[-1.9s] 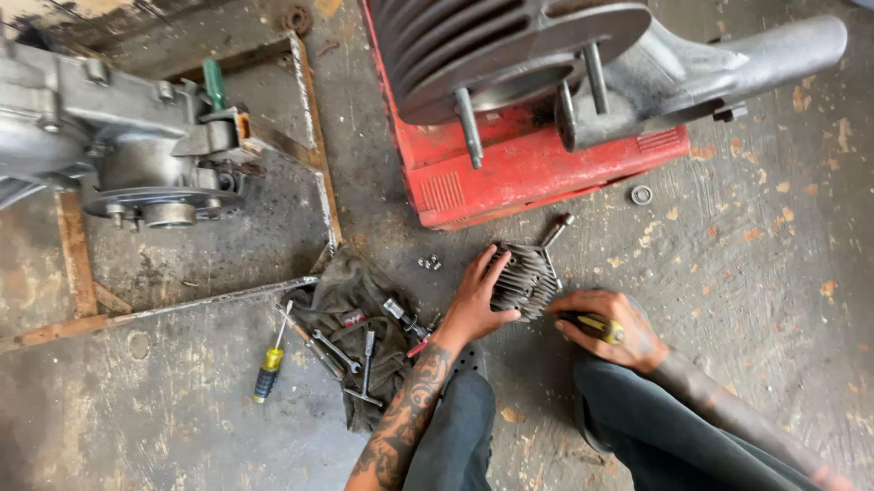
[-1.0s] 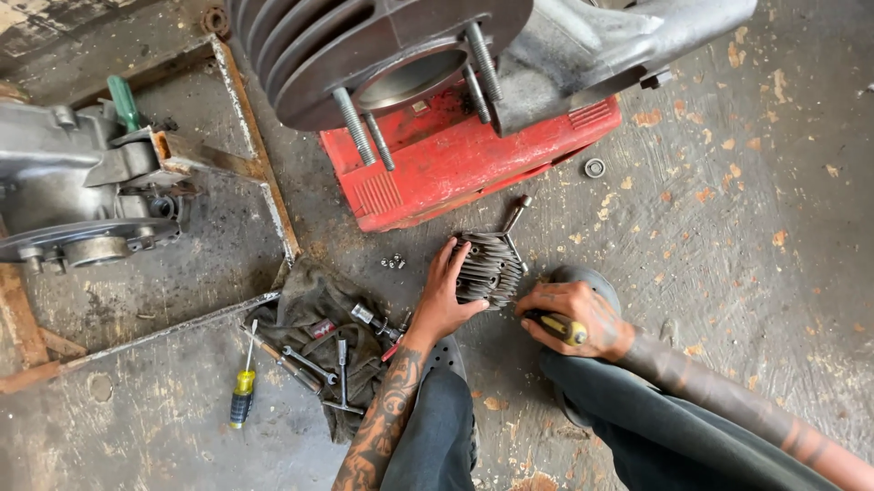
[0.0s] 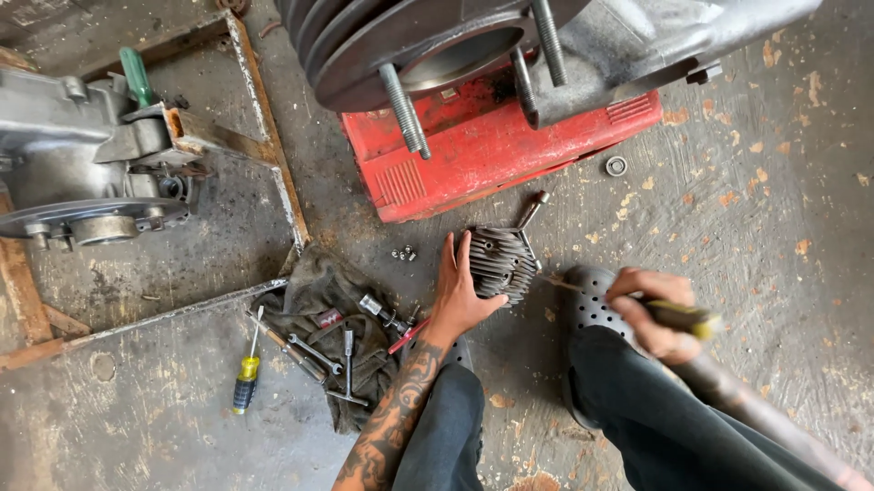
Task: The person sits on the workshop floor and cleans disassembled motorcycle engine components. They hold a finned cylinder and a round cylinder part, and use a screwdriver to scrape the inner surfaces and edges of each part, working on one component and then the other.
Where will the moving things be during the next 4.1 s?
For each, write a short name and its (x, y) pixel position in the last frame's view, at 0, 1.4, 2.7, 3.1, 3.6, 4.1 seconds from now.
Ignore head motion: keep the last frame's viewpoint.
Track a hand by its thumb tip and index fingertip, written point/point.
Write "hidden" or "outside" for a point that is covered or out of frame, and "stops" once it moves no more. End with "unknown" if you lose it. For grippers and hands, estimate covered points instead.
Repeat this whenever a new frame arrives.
round finned cylinder head: (498, 265) (569, 273) (648, 217) (659, 225) (644, 228) (645, 226)
long screwdriver with black and yellow handle: (642, 304) outside stops
left hand: (504, 301)/(469, 232) (565, 308)/(552, 222) (572, 292)/(536, 227) (554, 275)/(532, 223) (570, 270)/(561, 220) (581, 261)/(574, 212)
right hand: (612, 305)/(607, 308) (588, 279)/(581, 250) (667, 212)/(673, 200) (652, 221)/(686, 206) (645, 224)/(680, 210) (645, 232)/(679, 211)

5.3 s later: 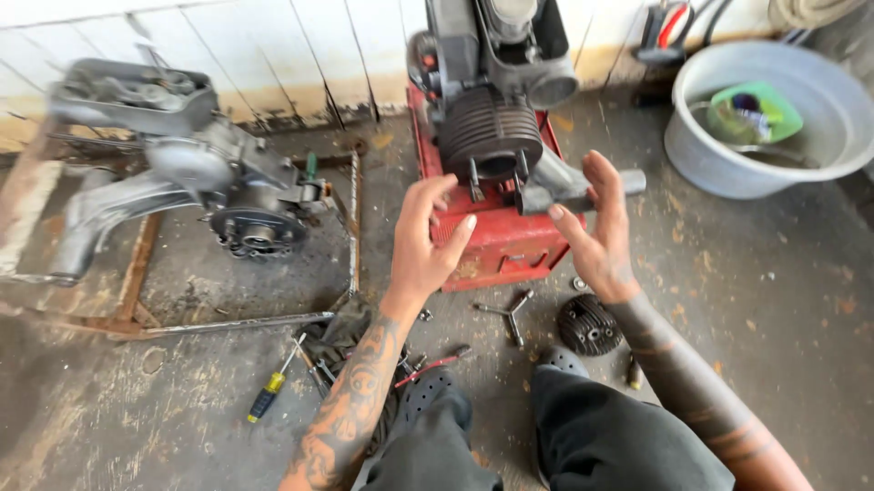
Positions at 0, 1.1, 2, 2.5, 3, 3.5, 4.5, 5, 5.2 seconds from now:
finned engine cylinder barrel: (490, 136) (461, 118) (454, 133) (467, 166) (482, 195) (487, 228) (483, 275) (473, 278) (474, 273)
left hand: (472, 217)/(456, 181) (480, 185)/(419, 90) (452, 184)/(403, 130) (462, 215)/(411, 157) (470, 247)/(431, 196) (476, 277)/(439, 226) (473, 302)/(455, 268) (465, 279)/(447, 269) (464, 261)/(448, 262)
right hand: (547, 210)/(592, 156) (482, 181)/(500, 65) (492, 170)/(494, 81) (503, 210)/(505, 122) (513, 243)/(513, 148) (519, 273)/(516, 179) (501, 307)/(506, 255) (491, 291)/(499, 261) (489, 273)/(500, 259)

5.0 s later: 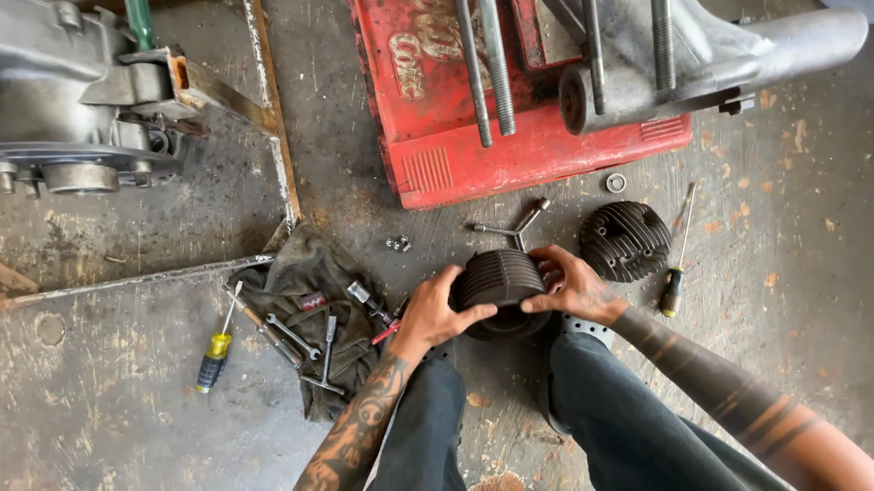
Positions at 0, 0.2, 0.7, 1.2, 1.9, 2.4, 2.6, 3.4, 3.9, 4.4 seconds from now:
finned engine cylinder barrel: (500, 291) (503, 284) (506, 264) (505, 256) stops
left hand: (495, 310)/(467, 276) (496, 287)/(469, 268) (492, 244)/(471, 249) (525, 280)/(519, 256) (560, 315)/(546, 312) (568, 311)/(536, 316) (577, 308)/(566, 311) (575, 302)/(568, 303) (564, 297)/(561, 296) (560, 295)/(549, 299)
right hand: (522, 308)/(530, 255) (520, 283)/(531, 250) (526, 234)/(529, 228) (657, 236)/(584, 186) (642, 229)/(545, 210) (663, 222)/(551, 205) (656, 228)/(547, 209) (656, 219)/(547, 203) (658, 215)/(546, 201) (660, 212)/(550, 195)

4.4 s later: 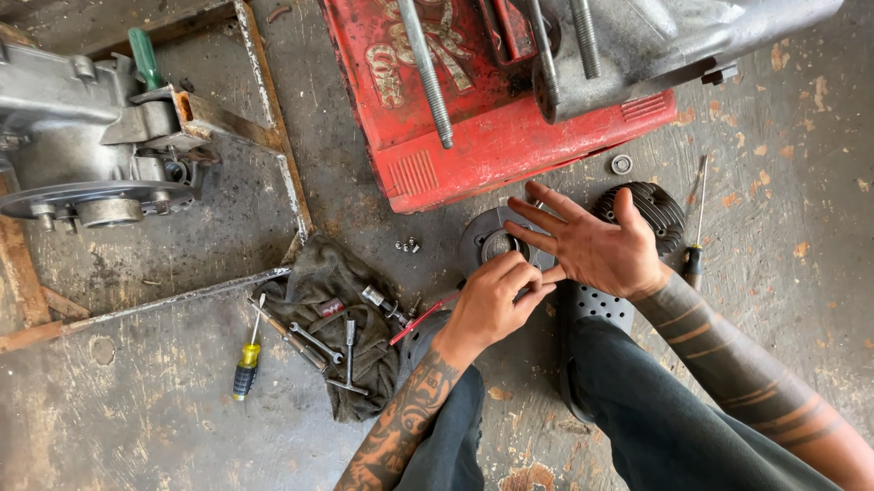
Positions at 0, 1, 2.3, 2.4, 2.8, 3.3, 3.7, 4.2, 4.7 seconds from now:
left hand: (548, 285)/(536, 289) (549, 290)/(547, 291) (547, 285)/(541, 292) (557, 283)/(559, 285) (558, 283)/(557, 288) (553, 278)/(547, 284) (552, 277)/(546, 281) (551, 282)/(547, 278) (558, 282)/(556, 279)
right hand: (635, 195)/(530, 187) (620, 205)/(520, 195) (617, 203)/(519, 195) (612, 205)/(516, 196) (607, 208)/(511, 201) (610, 203)/(514, 192) (607, 200)/(512, 192) (612, 202)/(515, 193) (625, 197)/(528, 191)

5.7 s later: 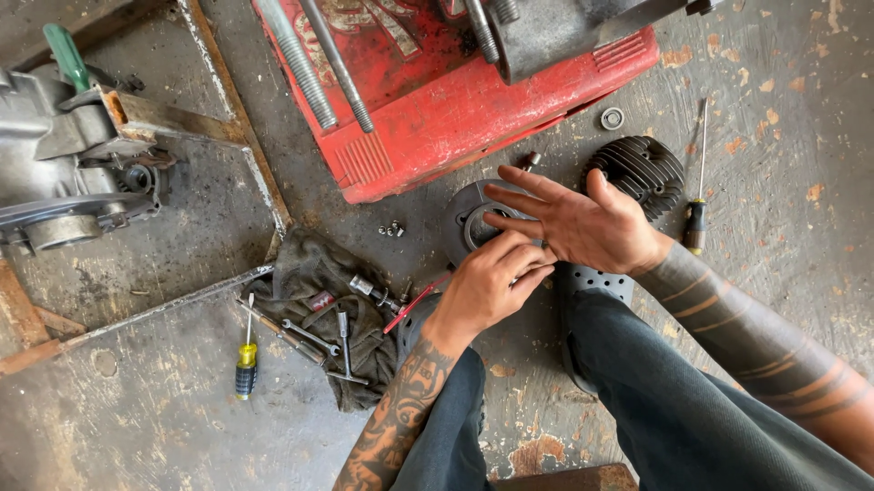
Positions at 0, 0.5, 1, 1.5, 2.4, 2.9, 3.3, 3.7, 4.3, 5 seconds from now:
long screwdriver with black and yellow handle: (699, 195) (699, 195) (688, 208) (712, 263) (477, 292) (440, 263) (424, 248) (420, 245) (413, 250) (368, 277)
finned engine cylinder barrel: (489, 224) (489, 224) (490, 233) (483, 236) stops
left hand: (548, 265)/(544, 263) (476, 239)/(462, 258) (467, 252)/(439, 218) (479, 254)/(438, 213) (477, 258)/(435, 217) (475, 259)/(438, 213) (471, 235)/(445, 187) (467, 229)/(451, 188) stops
right hand: (601, 176)/(500, 173) (717, 171)/(731, 163) (684, 223)/(704, 213) (757, 243)/(706, 204) (613, 225)/(579, 233) (501, 262)/(496, 218) (488, 230)/(487, 194) (494, 229)/(495, 195) (499, 233)/(498, 205) (504, 240)/(501, 210)

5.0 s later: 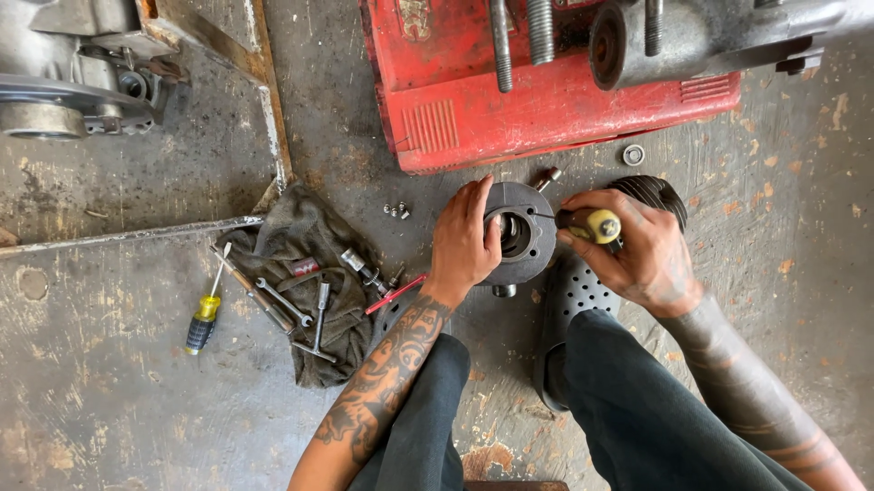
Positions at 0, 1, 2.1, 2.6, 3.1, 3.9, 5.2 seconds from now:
long screwdriver with black and yellow handle: (574, 221) (578, 200) (538, 201) (567, 207) (584, 199) (570, 205) (571, 201)
right hand: (563, 234)/(570, 202) (567, 209)/(580, 177) (523, 212)/(533, 174) (548, 221)/(556, 186) (572, 214)/(582, 163) (552, 215)/(591, 150) (561, 208)/(591, 164)

